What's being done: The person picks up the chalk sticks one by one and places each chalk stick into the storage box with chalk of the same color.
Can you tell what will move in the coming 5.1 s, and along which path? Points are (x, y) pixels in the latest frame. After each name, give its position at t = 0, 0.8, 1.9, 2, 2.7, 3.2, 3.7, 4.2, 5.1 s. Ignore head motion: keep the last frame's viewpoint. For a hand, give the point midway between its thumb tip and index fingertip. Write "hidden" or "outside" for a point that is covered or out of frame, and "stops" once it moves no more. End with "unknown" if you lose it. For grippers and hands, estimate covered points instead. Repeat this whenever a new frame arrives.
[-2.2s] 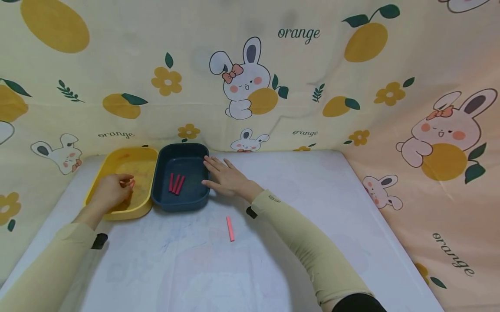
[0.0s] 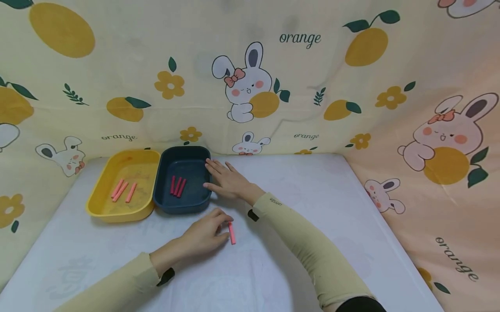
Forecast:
pink chalk stick: (232, 233) (233, 233) (232, 231) (233, 231) (234, 231) (224, 220) (201, 202) (168, 188) (134, 182)
left hand: (235, 228) (240, 231) (240, 226) (241, 226) (242, 227) (230, 216) (207, 198) (174, 183) (140, 177)

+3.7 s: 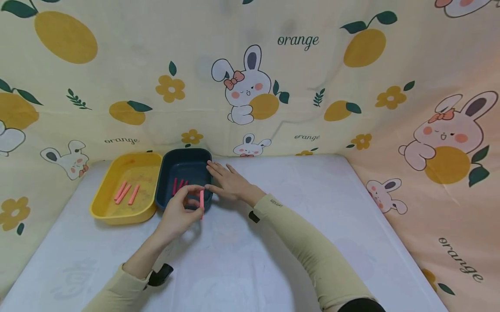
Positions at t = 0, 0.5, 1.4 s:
pink chalk stick: (202, 203) (170, 190) (137, 184)
left hand: (208, 199) (175, 184) (142, 179)

